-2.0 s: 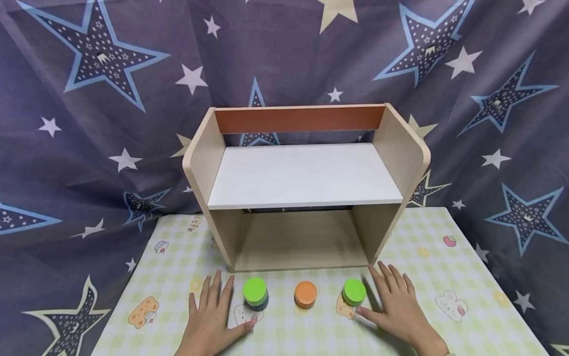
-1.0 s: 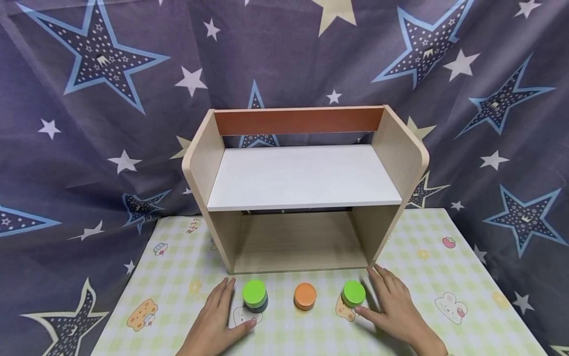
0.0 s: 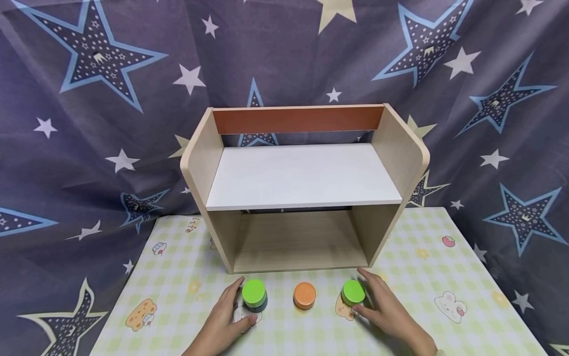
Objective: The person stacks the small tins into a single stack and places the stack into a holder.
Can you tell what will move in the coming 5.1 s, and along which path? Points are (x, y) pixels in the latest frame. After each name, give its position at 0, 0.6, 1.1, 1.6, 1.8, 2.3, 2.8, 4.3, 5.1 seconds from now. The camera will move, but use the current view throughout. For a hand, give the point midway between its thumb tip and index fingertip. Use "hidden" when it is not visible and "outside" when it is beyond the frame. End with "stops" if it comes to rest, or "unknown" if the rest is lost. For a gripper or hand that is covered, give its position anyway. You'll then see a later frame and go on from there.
small green tin: (353, 293) (353, 293) (353, 293) (353, 293) (352, 292) (348, 289) (340, 286) (312, 284) (301, 279)
right hand: (347, 286) (345, 287) (346, 287) (346, 286) (345, 285) (342, 282) (334, 279) (306, 278) (294, 273)

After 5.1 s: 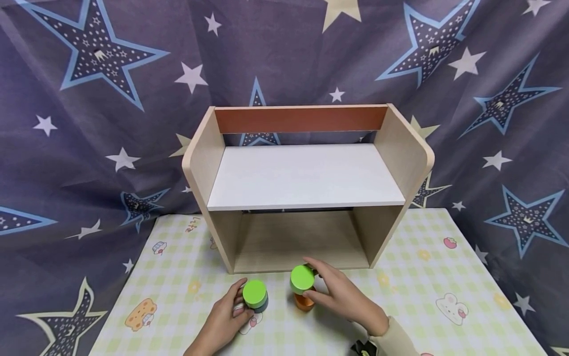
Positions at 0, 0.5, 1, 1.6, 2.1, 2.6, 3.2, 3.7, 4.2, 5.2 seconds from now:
small green tin: (302, 280) (292, 279) (281, 279) (270, 282) (258, 286) (254, 288) stops
right hand: (295, 274) (285, 273) (273, 273) (263, 276) (252, 279) (247, 281) (251, 281) (262, 279) (281, 278) (297, 288)

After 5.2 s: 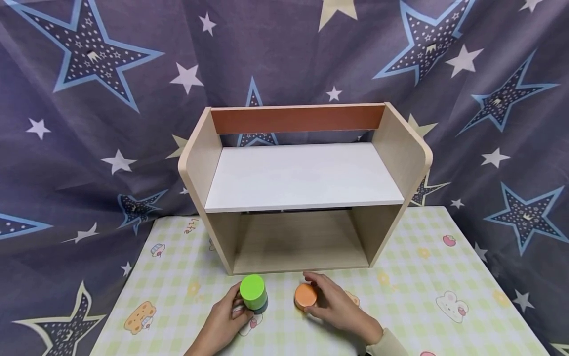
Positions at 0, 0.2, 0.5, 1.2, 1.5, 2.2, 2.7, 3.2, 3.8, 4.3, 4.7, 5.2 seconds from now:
small orange tin: (305, 296) (305, 296) (305, 297) (306, 297) (306, 297) (305, 295) (303, 293) (301, 291) (298, 287) (293, 285) (288, 285) (284, 284)
right hand: (297, 289) (297, 290) (297, 291) (297, 290) (297, 290) (297, 288) (295, 287) (293, 283) (289, 280) (287, 278) (281, 278) (276, 276)

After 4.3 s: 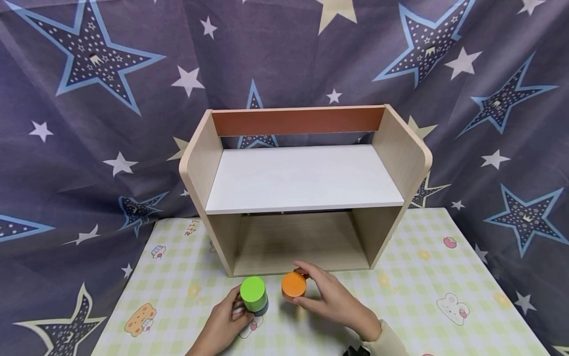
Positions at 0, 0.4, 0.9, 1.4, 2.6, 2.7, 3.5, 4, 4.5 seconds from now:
small orange tin: (293, 287) (289, 286) (285, 285) (278, 284) (263, 284) (262, 284) (252, 285) stops
right hand: (287, 280) (281, 279) (277, 278) (270, 277) (254, 277) (253, 278) (243, 280) stops

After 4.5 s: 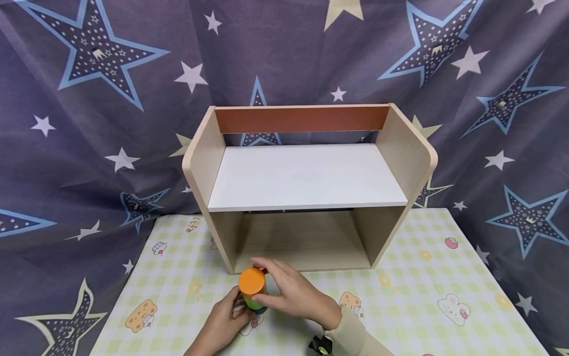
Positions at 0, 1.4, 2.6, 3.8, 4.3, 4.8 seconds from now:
green and dark blue stacked tins: (256, 308) (256, 308) (256, 308) (258, 307) (262, 305) (272, 304)
small green tin: (252, 300) (252, 300) (252, 300) (257, 299) (264, 297) (275, 295)
small orange tin: (252, 283) (252, 283) (252, 283) (253, 283) (258, 281) (268, 279)
left hand: (248, 296) (248, 296) (246, 295) (247, 295) (253, 295) (262, 294)
right hand: (244, 278) (263, 285) (253, 291) (253, 292) (258, 291) (268, 290)

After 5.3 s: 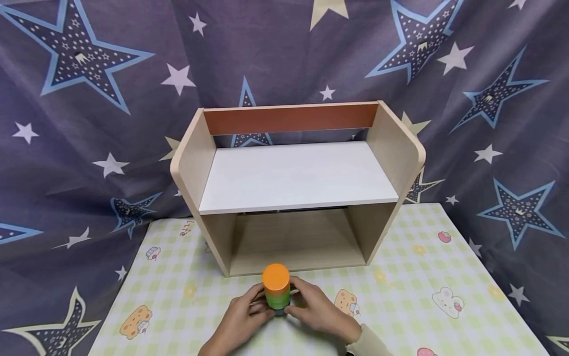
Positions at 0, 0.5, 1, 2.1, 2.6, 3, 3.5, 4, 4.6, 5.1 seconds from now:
green and dark blue stacked tins: (278, 306) (289, 306) (299, 303) (306, 295) (305, 289) (304, 285) (304, 280) (303, 275) (304, 269) (304, 263)
small green tin: (277, 298) (289, 298) (299, 295) (306, 285) (305, 279) (304, 274) (304, 268) (303, 263) (304, 254) (305, 247)
small orange tin: (276, 279) (288, 279) (299, 276) (307, 265) (306, 259) (305, 254) (304, 247) (303, 240) (306, 229) (307, 222)
left hand: (268, 295) (279, 295) (288, 292) (296, 284) (294, 278) (292, 274) (291, 269) (290, 265) (289, 259) (290, 253)
right hand: (274, 291) (284, 292) (293, 289) (301, 282) (301, 276) (300, 271) (300, 267) (301, 263) (302, 257) (304, 251)

